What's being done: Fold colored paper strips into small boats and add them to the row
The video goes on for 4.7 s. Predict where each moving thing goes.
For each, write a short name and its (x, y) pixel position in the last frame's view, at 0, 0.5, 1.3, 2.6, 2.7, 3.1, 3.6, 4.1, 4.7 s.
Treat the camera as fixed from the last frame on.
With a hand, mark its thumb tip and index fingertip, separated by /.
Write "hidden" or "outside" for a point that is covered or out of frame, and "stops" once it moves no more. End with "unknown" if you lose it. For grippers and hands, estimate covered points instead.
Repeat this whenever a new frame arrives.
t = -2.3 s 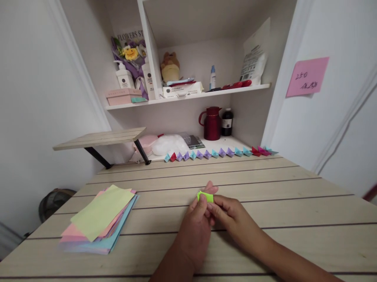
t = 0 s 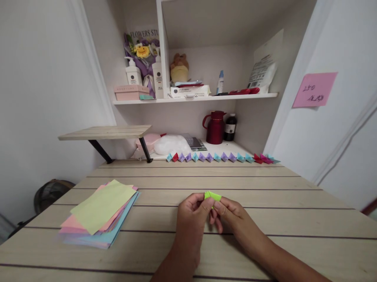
lime green origami paper boat: (213, 197) (210, 200) (212, 207) (214, 213) stops
left hand: (215, 196)/(216, 200) (211, 200)/(210, 209) (208, 209)/(212, 207) (206, 211)/(209, 211) (207, 210)/(210, 210) (207, 211)/(209, 211) (198, 208)/(201, 208) (205, 213)/(206, 210) (205, 215)/(210, 211)
right hand: (213, 202)/(214, 220) (213, 202)/(217, 224) (213, 205)/(212, 206) (216, 209)/(218, 214) (216, 208)/(218, 214) (215, 209)/(217, 215) (218, 205)/(220, 206) (218, 208)/(218, 210) (218, 209)/(218, 211)

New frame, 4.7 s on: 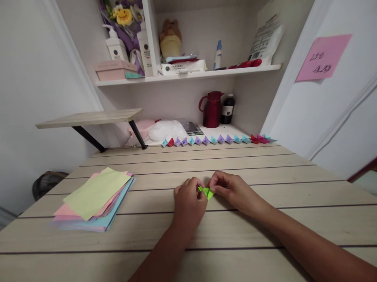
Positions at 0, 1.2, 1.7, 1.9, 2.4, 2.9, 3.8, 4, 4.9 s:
lime green origami paper boat: (207, 193) (207, 192) (208, 192) (210, 194) (211, 194) (210, 195) (211, 195) (212, 195) (218, 194)
left hand: (200, 195)/(205, 191) (202, 197)/(203, 196) (203, 198)/(205, 197) (203, 198)/(206, 197) (205, 198)/(207, 196) (204, 199)/(207, 196) (203, 199)/(208, 187) (203, 199)/(208, 193) (206, 192)/(214, 192)
right hand: (213, 188)/(213, 190) (216, 193)/(214, 193) (215, 194)/(209, 185) (218, 196)/(204, 183) (219, 201)/(202, 192) (217, 195)/(212, 193) (215, 193)/(213, 194) (214, 193)/(212, 194) (219, 178)/(217, 178)

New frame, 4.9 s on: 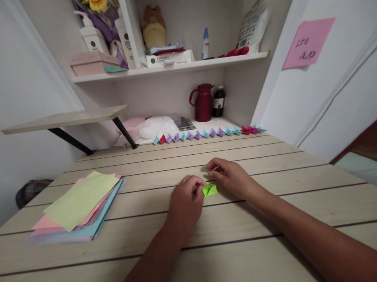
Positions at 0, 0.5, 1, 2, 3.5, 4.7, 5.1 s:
lime green origami paper boat: (210, 190) (213, 187) (207, 189) (203, 192) (205, 200) (203, 183) (202, 186)
left hand: (197, 189)/(205, 188) (210, 203)/(211, 188) (207, 196)/(206, 190) (197, 194)/(199, 191) (200, 205)/(204, 199) (196, 196)/(195, 177) (195, 198)/(204, 185)
right hand: (210, 172)/(209, 172) (215, 189)/(210, 178) (210, 192)/(200, 181) (213, 191)/(206, 185) (206, 199)/(205, 198) (207, 183)/(207, 186) (205, 185)/(205, 189)

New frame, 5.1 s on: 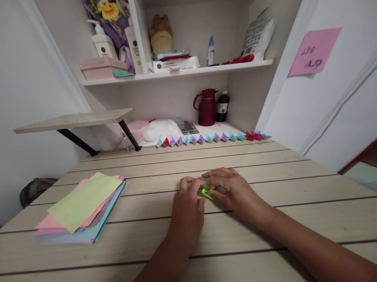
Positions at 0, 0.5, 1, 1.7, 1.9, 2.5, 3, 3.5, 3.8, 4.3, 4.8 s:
lime green origami paper boat: (206, 192) (204, 192) (205, 192) (208, 190) (207, 192) (202, 193) (205, 196) (205, 194) (203, 191) (204, 186) (204, 181)
left hand: (198, 204)/(208, 191) (202, 200)/(209, 190) (200, 198)/(203, 198) (200, 192)/(205, 190) (196, 191)/(201, 192) (193, 196)/(194, 174) (205, 203)/(204, 192) (207, 200)/(205, 198) (205, 196)/(203, 197) (202, 192)/(202, 195) (194, 187)/(203, 189)
right hand: (208, 191)/(209, 195) (209, 192)/(208, 195) (210, 192)/(209, 196) (208, 191)/(214, 193) (207, 189)/(214, 198) (213, 196)/(209, 199) (216, 193)/(212, 197) (216, 191)/(213, 193) (214, 187)/(213, 189) (211, 176)/(214, 180) (207, 195)/(203, 176)

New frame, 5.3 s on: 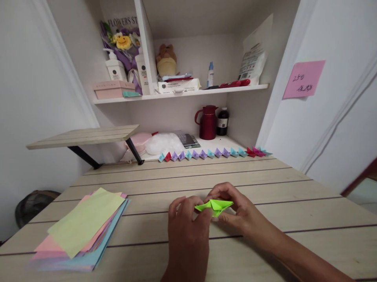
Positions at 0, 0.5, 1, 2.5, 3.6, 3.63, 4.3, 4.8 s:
lime green origami paper boat: (214, 207) (210, 205) (211, 206) (214, 212) (217, 218) (217, 218) (206, 207) (211, 216)
left hand: (204, 209)/(214, 215) (206, 210)/(213, 213) (206, 213)/(210, 218) (207, 219)/(212, 225) (220, 217)/(216, 224) (220, 217)/(216, 224) (211, 209)/(215, 213) (215, 214)/(220, 226)
right hand: (213, 217)/(213, 199) (215, 208)/(214, 212) (214, 208)/(223, 210) (215, 213)/(210, 207) (214, 201)/(232, 219) (215, 201)/(233, 219) (219, 195)/(218, 219) (208, 209)/(219, 229)

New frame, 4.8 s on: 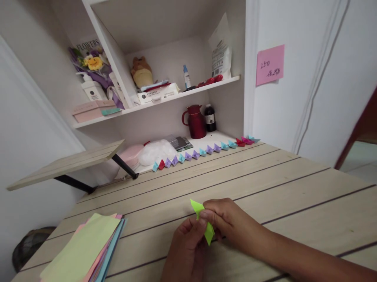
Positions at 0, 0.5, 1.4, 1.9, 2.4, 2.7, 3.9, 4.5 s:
lime green origami paper boat: (203, 221) (204, 222) (199, 216) (202, 219) (200, 217) (199, 228) (192, 216) (195, 229)
left hand: (206, 218)/(213, 229) (206, 219)/(212, 233) (203, 216)/(207, 229) (197, 214)/(207, 234) (196, 213)/(205, 220) (201, 219)/(204, 232) (201, 211)/(206, 225) (188, 209)/(203, 222)
right hand: (199, 215)/(213, 233) (200, 216)/(215, 235) (197, 222)/(210, 242) (198, 223)/(211, 250) (196, 238)/(205, 253) (198, 247)/(209, 258) (197, 223)/(208, 253) (197, 232)/(206, 257)

